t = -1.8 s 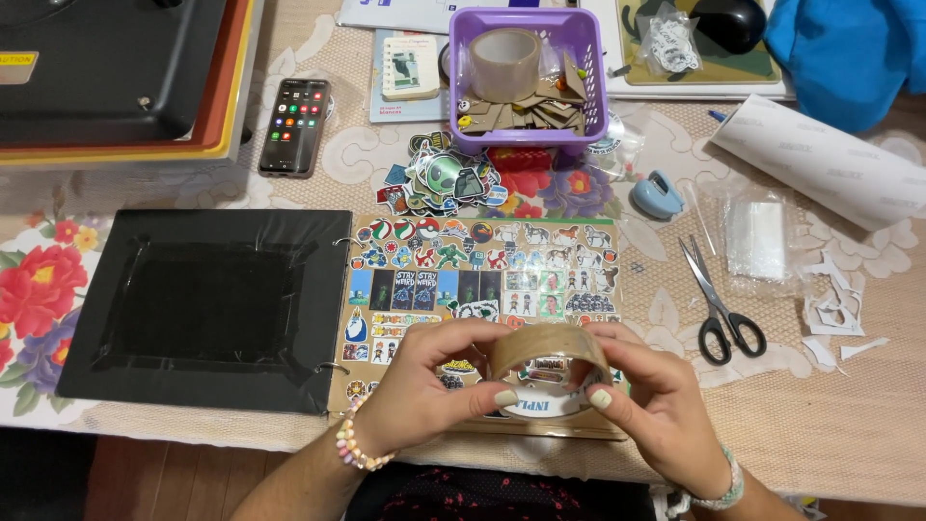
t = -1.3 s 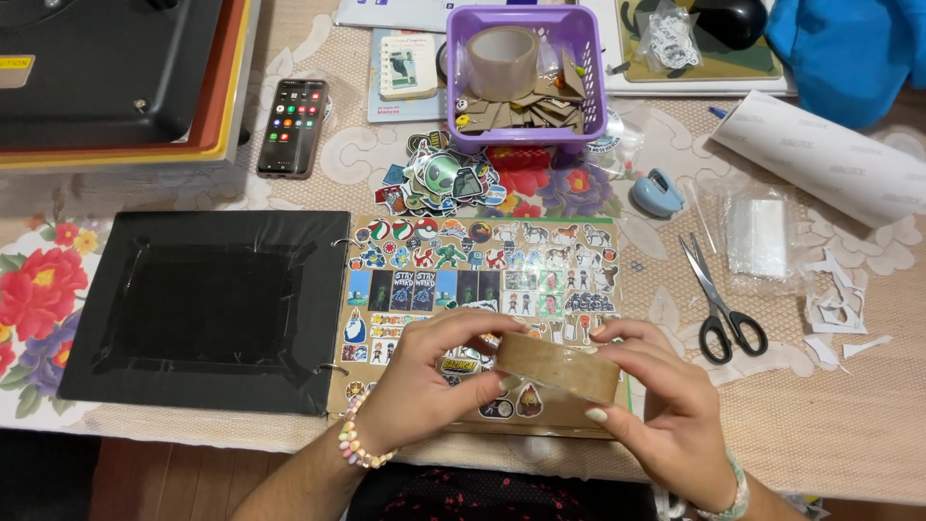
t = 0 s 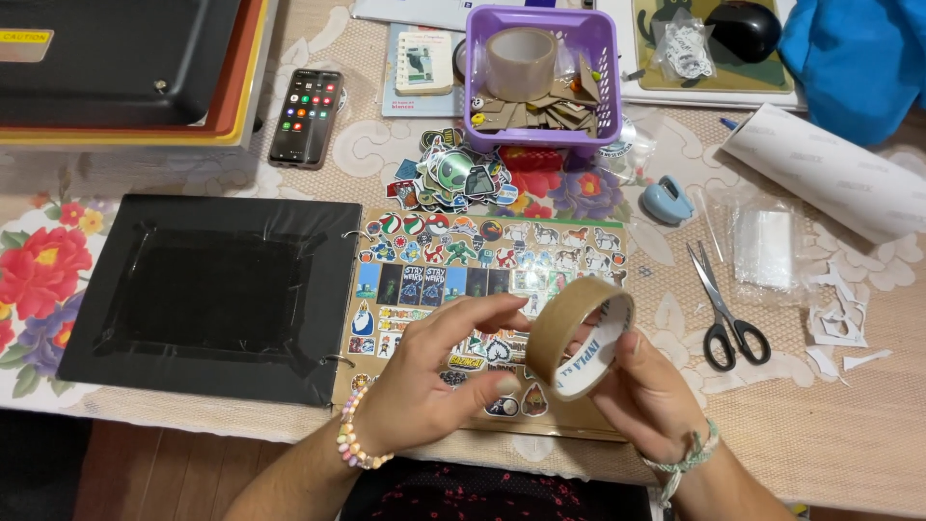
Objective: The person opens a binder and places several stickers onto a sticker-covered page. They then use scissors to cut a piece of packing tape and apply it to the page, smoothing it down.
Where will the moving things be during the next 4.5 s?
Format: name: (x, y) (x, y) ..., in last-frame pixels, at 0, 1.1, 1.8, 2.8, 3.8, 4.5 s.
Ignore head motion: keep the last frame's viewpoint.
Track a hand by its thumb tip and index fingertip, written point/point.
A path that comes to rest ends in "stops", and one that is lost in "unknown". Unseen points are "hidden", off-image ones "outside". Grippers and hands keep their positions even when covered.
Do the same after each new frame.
narrow brown packing tape roll: (580, 339) (558, 372) (539, 371) (540, 373) (542, 368) (556, 375)
left hand: (515, 379)/(519, 299) (527, 358)/(534, 323) (501, 357)/(528, 329) (512, 347)/(535, 328) (511, 346)/(535, 328) (523, 360)/(542, 327)
right hand: (627, 335)/(573, 308) (536, 396)/(570, 362) (551, 410)/(582, 389) (552, 409)/(588, 404) (552, 406)/(582, 389) (552, 388)/(579, 389)

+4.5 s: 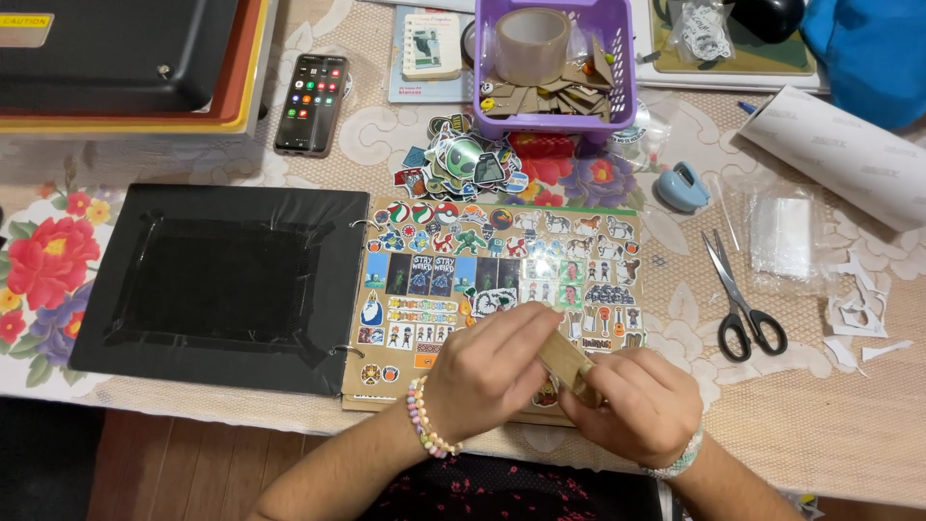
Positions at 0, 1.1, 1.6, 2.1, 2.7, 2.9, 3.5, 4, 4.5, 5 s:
narrow brown packing tape roll: (567, 365) (563, 366) (568, 378) (570, 377) (552, 446) (567, 404) (564, 361) (566, 363) (569, 369) (567, 372)
left hand: (534, 349)/(554, 315) (532, 342)/(554, 326) (532, 350)/(557, 330) (540, 355)/(562, 336) (555, 411)/(585, 389) (552, 356)/(575, 354) (520, 337)/(525, 305) (507, 343)/(525, 311) (512, 346)/(529, 315) (514, 347)/(531, 320)
right hand: (563, 378)/(591, 378) (574, 392)/(595, 372) (580, 401)/(604, 389) (582, 401)/(611, 392) (580, 410)/(582, 406) (592, 397)/(582, 367) (571, 390)/(601, 374) (572, 390)/(607, 385) stops

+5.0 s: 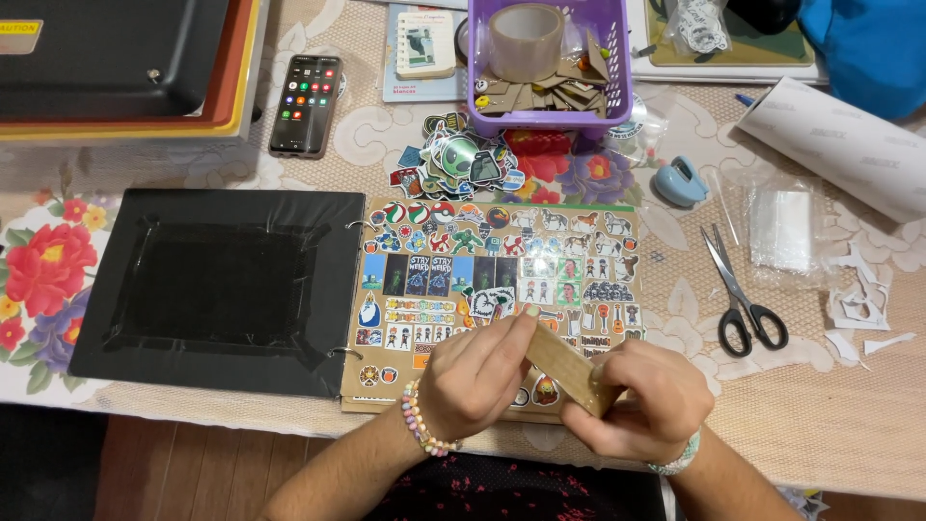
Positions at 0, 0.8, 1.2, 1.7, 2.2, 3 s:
narrow brown packing tape roll: (566, 369) (570, 368) (569, 362) (609, 329) (617, 333) (622, 323)
left hand: (512, 345)/(528, 317) (515, 345)/(531, 319) (502, 338)/(519, 309) (546, 358)/(551, 339) (552, 352)/(559, 347) (563, 345)/(559, 334)
right hand: (564, 388)/(601, 380) (564, 387)/(613, 389) (563, 403)/(618, 360) (571, 384)/(591, 367) (564, 379)/(580, 364) (565, 370)/(588, 354)

